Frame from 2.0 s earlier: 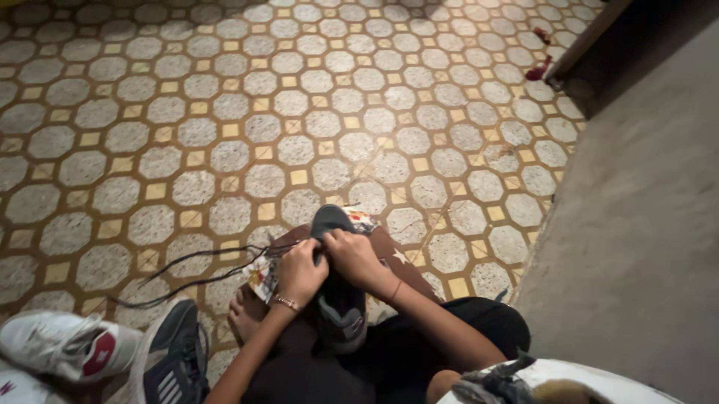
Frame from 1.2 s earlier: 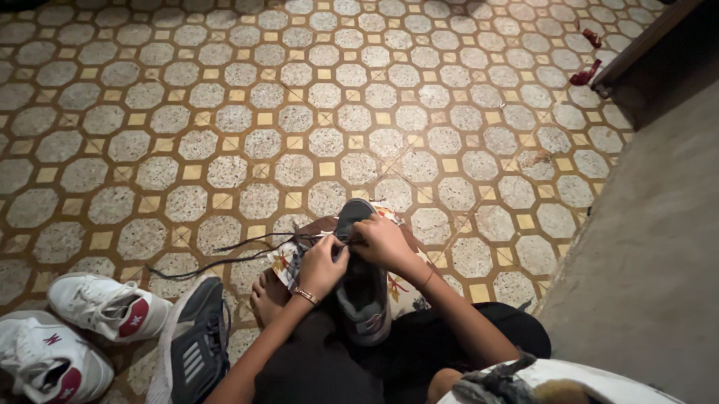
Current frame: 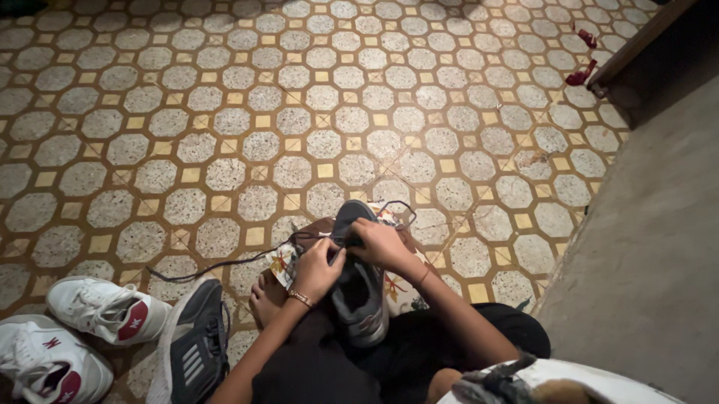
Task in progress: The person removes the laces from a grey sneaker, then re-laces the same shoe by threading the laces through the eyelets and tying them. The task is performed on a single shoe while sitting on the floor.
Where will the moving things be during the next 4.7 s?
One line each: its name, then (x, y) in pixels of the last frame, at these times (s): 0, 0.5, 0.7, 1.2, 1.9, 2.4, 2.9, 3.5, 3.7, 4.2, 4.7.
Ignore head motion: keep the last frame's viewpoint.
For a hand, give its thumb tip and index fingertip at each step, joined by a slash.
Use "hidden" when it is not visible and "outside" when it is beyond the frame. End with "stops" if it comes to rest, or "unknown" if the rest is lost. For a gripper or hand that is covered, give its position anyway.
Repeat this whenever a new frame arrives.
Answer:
grey sneaker: (359, 273) (357, 266) (361, 270) (364, 275) (348, 273) (350, 279) (343, 262) (341, 234) (345, 230) (329, 236) (357, 242)
dark shoelace: (309, 236) (367, 227) (361, 229) (325, 224) (340, 202) (343, 202) (348, 205) (333, 201) (333, 199) (225, 207) (315, 212)
left hand: (343, 250)/(333, 251) (338, 247)/(329, 249) (342, 251)/(337, 237) (359, 243)/(354, 237) (317, 211)/(317, 198) (338, 236)/(337, 222) (324, 205)/(331, 189) (303, 207)/(291, 195) (303, 210)/(288, 198) (160, 185)/(152, 188) (310, 222)/(315, 196)
right hand: (350, 249)/(352, 236) (460, 191)/(464, 189) (425, 203)/(445, 186) (363, 257)/(372, 239) (343, 273)/(359, 262) (353, 274)/(357, 248) (362, 253)/(359, 245) (325, 280)/(341, 271) (331, 268)/(355, 265) (357, 256)/(383, 264) (367, 250)/(385, 259)

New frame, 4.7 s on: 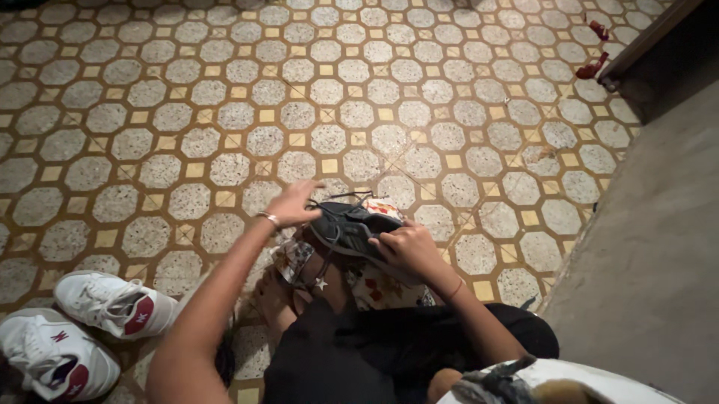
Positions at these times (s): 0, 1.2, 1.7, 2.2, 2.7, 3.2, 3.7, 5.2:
grey sneaker: (362, 236) (344, 242) (346, 244) (339, 249) (329, 255) (333, 257) (327, 246) (345, 280)
dark shoelace: (320, 205) (271, 206) (264, 218) (257, 248) (243, 254) (235, 227) (230, 235) (246, 274)
left hand: (315, 216)/(319, 190) (255, 195)/(252, 195) (308, 237)/(309, 225) (274, 220)/(274, 216) (252, 223)/(252, 218) (293, 243)/(295, 241) (285, 233)/(283, 230) (284, 237)/(291, 239)
right hand: (372, 244)/(390, 252) (358, 259)/(376, 264) (359, 259)/(375, 262) (359, 260)/(374, 265) (352, 268)/(370, 272) (349, 269)/(366, 272) (337, 280)/(353, 281) (343, 298)/(330, 292)

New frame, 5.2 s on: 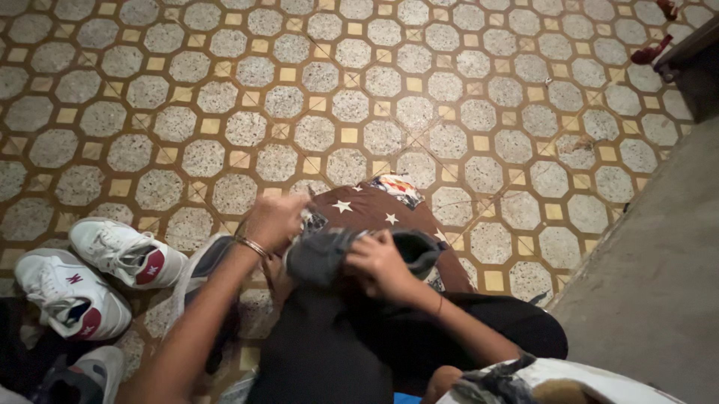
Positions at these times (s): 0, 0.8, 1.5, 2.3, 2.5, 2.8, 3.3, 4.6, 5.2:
grey sneaker: (357, 256) (371, 243) stops
dark shoelace: (261, 238) (258, 216) (263, 220) (260, 224) stops
left hand: (301, 206)/(308, 209) (335, 225)/(340, 219) (343, 236)/(335, 233) (347, 237)/(337, 234) (342, 237)/(334, 234) (341, 239)/(331, 238) (346, 230)/(344, 224) (347, 233)/(337, 238) (341, 243)/(331, 248)
right hand: (353, 273)/(341, 266) (363, 257)/(356, 243) (358, 256)/(355, 245) (353, 254)/(358, 248) (352, 255)/(357, 248) (351, 256)/(356, 246) (366, 258)/(370, 239) stops

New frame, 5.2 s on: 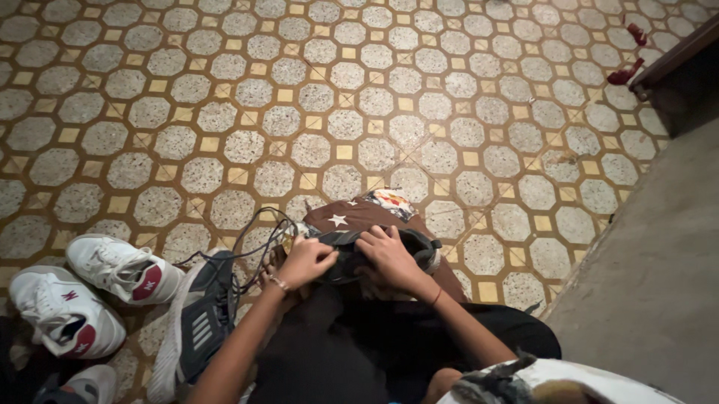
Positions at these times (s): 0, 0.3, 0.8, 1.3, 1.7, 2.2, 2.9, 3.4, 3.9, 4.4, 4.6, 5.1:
grey sneaker: (362, 255) (364, 252) (362, 251) (385, 212) (385, 218) (382, 216) (384, 214) (383, 216) (372, 230) (371, 235) (374, 237) (381, 240)
dark shoelace: (254, 237) (258, 246) (256, 244) (256, 244) (256, 244) (256, 244) (256, 244) (256, 244) (265, 243) (280, 216) (357, 216) (406, 180)
left hand: (338, 255)/(328, 261) (230, 219)/(237, 228) (317, 252)/(303, 256) (362, 208)/(350, 187) (382, 218)/(359, 220) (356, 191)/(356, 196) (356, 199)/(359, 192) (352, 205)/(356, 199) (273, 251)/(258, 235) (299, 224)/(303, 204) (360, 221)/(360, 210) (328, 190)/(328, 190)
right hand: (361, 272)/(361, 249) (364, 267)/(364, 242) (359, 267)/(367, 246) (405, 207)/(418, 195) (395, 227)/(411, 215) (405, 187)/(405, 193) (411, 189)/(401, 189) (394, 196)/(389, 189) (392, 199)/(390, 200) (365, 217)/(373, 193) (364, 222)/(353, 225) (452, 169)/(441, 177)

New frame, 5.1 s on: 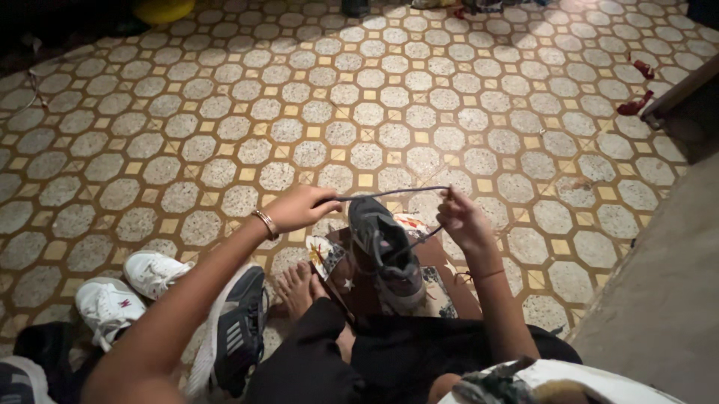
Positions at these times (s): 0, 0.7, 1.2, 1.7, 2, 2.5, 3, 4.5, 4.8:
dark shoelace: (404, 192) (418, 223) (388, 219) (398, 209) (391, 205) (405, 220) (406, 220) (392, 212) (404, 212)
left hand: (338, 205)/(338, 206) (364, 216)/(363, 227) (369, 220)/(366, 229) (362, 216)/(359, 223) (359, 221)/(354, 204) (381, 224)/(377, 247) (367, 218)/(362, 223) (363, 203)/(362, 189) (371, 201)/(373, 193)
right hand: (454, 187)/(443, 195) (393, 214)/(407, 188) (394, 217)/(392, 217) (418, 202)/(416, 204) (413, 203)/(410, 207) (383, 222)/(380, 211) (376, 228)/(375, 225) (393, 215)/(391, 213) (384, 220)/(381, 217)

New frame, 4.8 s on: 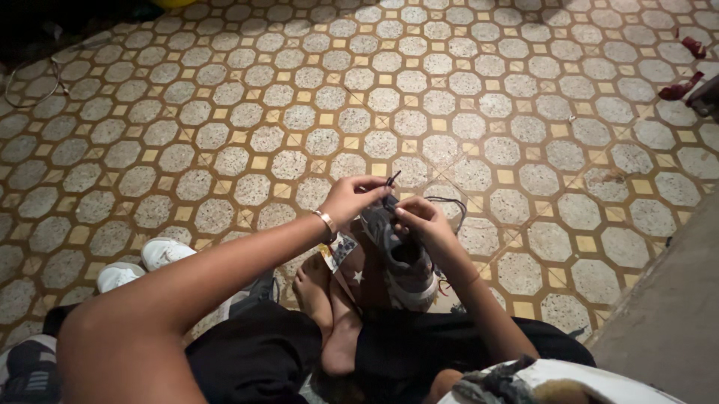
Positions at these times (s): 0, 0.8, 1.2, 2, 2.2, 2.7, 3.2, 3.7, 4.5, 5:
grey sneaker: (400, 246) (400, 246) (400, 246) (400, 246) (402, 242) (403, 241) (383, 232) (383, 229) (350, 235) (344, 244)
dark shoelace: (421, 206) (421, 208) (424, 209) (425, 215) (437, 224) (442, 232) (434, 245) (437, 247) (430, 230) (426, 227)
left hand: (387, 193)/(388, 184) (385, 180)/(388, 177) (388, 190)/(388, 184) (395, 198)/(397, 192) (388, 218)/(372, 217) (392, 230)/(384, 228) (384, 222)/(395, 218) (388, 222)/(379, 220) (370, 251)/(368, 243) (367, 248)/(368, 244)
right hand: (400, 213)/(397, 210) (398, 217)/(395, 217) (396, 222)/(393, 206) (413, 206)/(410, 203) (437, 190)/(436, 187) (434, 196)/(436, 194) (434, 195)/(428, 190) (432, 199)/(433, 199) (384, 238)/(389, 228) (381, 247)/(386, 238)

